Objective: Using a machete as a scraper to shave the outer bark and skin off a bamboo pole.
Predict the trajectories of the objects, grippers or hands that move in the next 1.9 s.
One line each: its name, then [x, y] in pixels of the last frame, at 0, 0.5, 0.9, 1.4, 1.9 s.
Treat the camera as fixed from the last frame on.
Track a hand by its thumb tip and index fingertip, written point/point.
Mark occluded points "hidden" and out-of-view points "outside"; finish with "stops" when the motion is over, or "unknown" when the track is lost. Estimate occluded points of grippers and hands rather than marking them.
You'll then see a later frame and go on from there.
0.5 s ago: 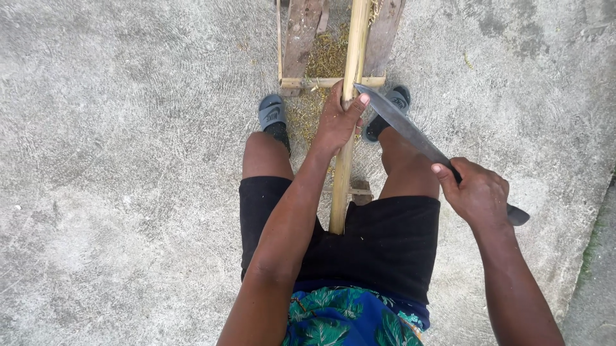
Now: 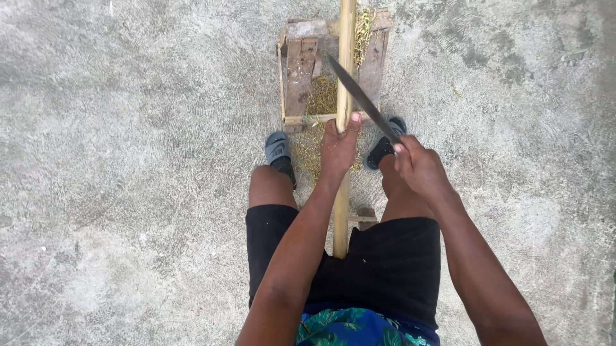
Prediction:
machete with black handle: [383, 125] [352, 101] [352, 75] [347, 115] [398, 171]
left hand: [359, 114]/[349, 124] [364, 118]/[352, 124] [369, 122]/[349, 138] [363, 120]/[351, 130] [359, 127]/[353, 136]
right hand: [397, 147]/[395, 146] [355, 104]/[371, 111] [356, 88]/[371, 102] [360, 118]/[366, 124] [406, 192]/[404, 195]

